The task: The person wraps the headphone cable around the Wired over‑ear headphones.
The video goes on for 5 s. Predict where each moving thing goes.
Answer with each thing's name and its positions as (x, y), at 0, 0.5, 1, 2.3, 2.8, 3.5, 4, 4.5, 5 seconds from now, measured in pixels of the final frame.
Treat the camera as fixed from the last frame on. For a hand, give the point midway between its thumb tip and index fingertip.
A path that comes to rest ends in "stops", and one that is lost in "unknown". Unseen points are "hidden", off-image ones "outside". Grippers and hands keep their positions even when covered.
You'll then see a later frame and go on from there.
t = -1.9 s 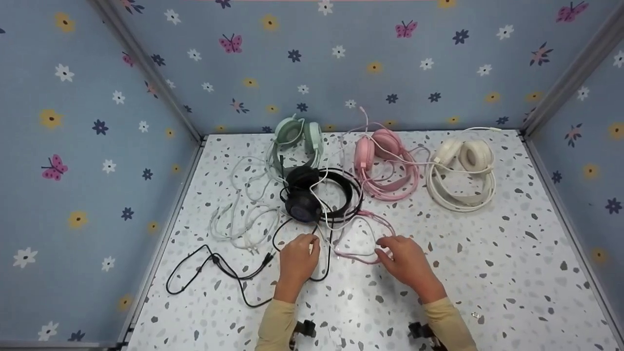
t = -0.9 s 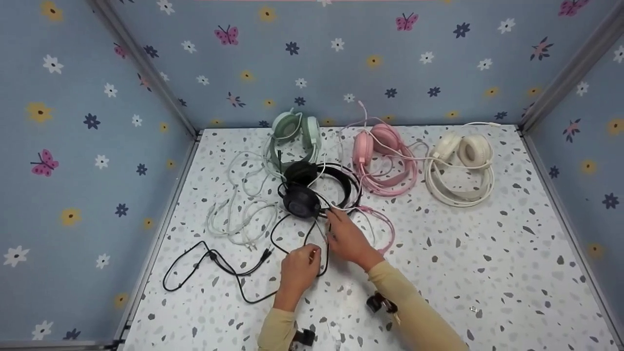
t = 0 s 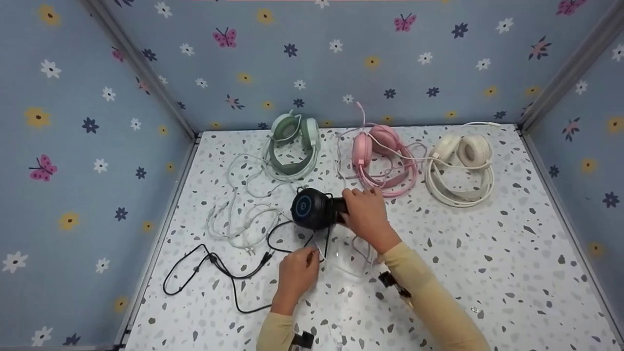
black wired over-ear headphones: (323, 209) (335, 210) (362, 186) (422, 190) (403, 229) (387, 236) (388, 209) (402, 192) (400, 196)
left hand: (312, 248) (317, 244) (323, 235) (332, 225) (342, 218) (348, 197) (363, 200) (361, 227) (354, 205)
right hand: (338, 200) (354, 197) (391, 176) (461, 175) (429, 196) (392, 219) (398, 191) (432, 179) (432, 173)

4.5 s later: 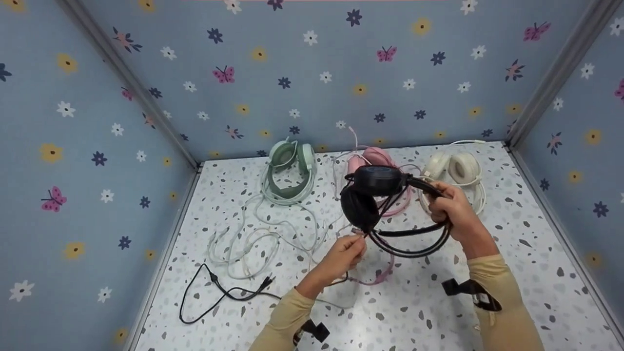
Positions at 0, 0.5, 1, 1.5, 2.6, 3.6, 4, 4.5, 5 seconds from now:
black wired over-ear headphones: (392, 208) (389, 212) (388, 217) (380, 215) (398, 200) (392, 265) (383, 262) (383, 245) (379, 220)
left hand: (356, 245) (348, 223) (350, 235) (343, 233) (367, 262) (337, 241) (342, 228) (347, 213) (352, 221)
right hand: (420, 195) (418, 188) (421, 189) (412, 210) (439, 192) (424, 216) (407, 228) (403, 222) (413, 208)

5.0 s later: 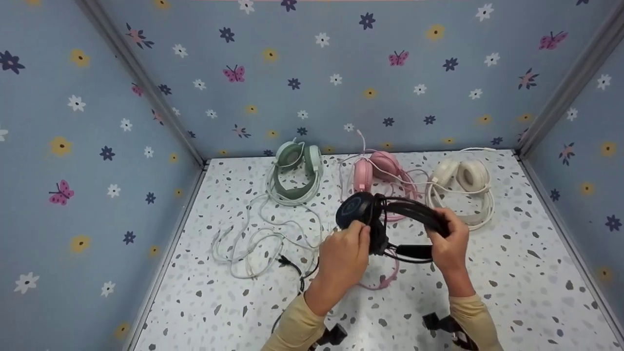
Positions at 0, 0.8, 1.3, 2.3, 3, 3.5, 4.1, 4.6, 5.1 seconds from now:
black wired over-ear headphones: (386, 226) (400, 213) (400, 234) (385, 268) (389, 235) (388, 225) (394, 241) (388, 243) (386, 266)
left hand: (359, 227) (349, 257) (349, 261) (347, 227) (359, 237) (368, 261) (354, 278) (331, 243) (338, 244)
right hand: (421, 215) (447, 210) (451, 219) (417, 242) (425, 217) (431, 217) (445, 221) (433, 223) (422, 239)

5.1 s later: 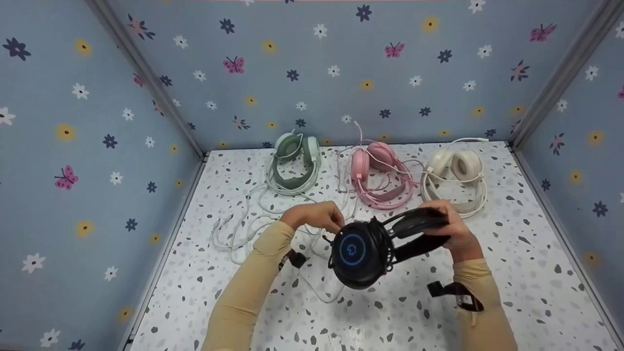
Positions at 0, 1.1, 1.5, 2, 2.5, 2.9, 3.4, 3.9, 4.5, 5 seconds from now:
black wired over-ear headphones: (380, 248) (381, 252) (379, 249) (379, 247) (358, 234) (288, 200) (217, 170) (185, 171) (203, 178) (221, 179)
left hand: (335, 229) (364, 237) (359, 240) (360, 236) (332, 224) (268, 198) (202, 176) (173, 176) (192, 181) unknown
right hand: (415, 220) (406, 222) (397, 222) (395, 224) (375, 208) (386, 223) (394, 246) (397, 256) (394, 259) (392, 262)

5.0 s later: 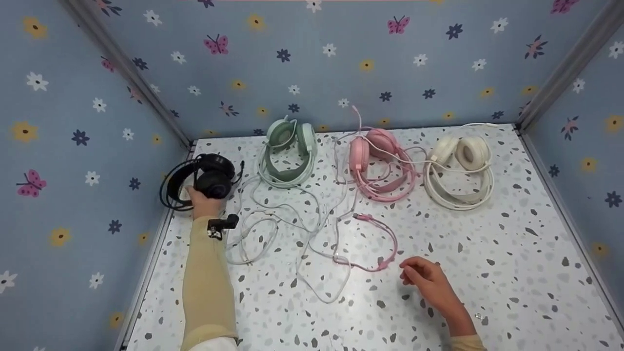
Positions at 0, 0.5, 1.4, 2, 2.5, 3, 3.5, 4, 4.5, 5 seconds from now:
black wired over-ear headphones: (210, 174) (228, 173) (244, 169) stops
mint green wired over-ear headphones: (289, 153) (289, 153) (289, 153) (289, 153) (289, 153) (289, 153) (289, 153) (293, 159) (303, 164) (300, 174)
right hand: (395, 262) (394, 261) (393, 262) (390, 270) (386, 265) (353, 214) (304, 168) (306, 174) (310, 177) (300, 177)

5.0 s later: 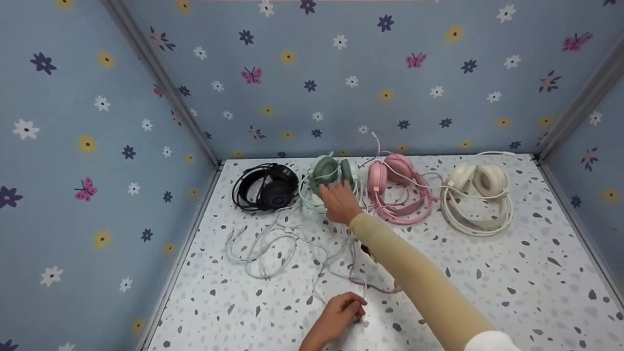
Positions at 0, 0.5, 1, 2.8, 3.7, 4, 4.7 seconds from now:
mint green wired over-ear headphones: (330, 181) (332, 204) (348, 207) (399, 233) (431, 205) (446, 208) (449, 232)
left hand: (356, 298) (355, 297) (348, 294) (299, 243) (352, 221) (380, 224) (368, 227)
right hand: (321, 196) (331, 193) (352, 186) (397, 204) (451, 186) (483, 188) (506, 195)

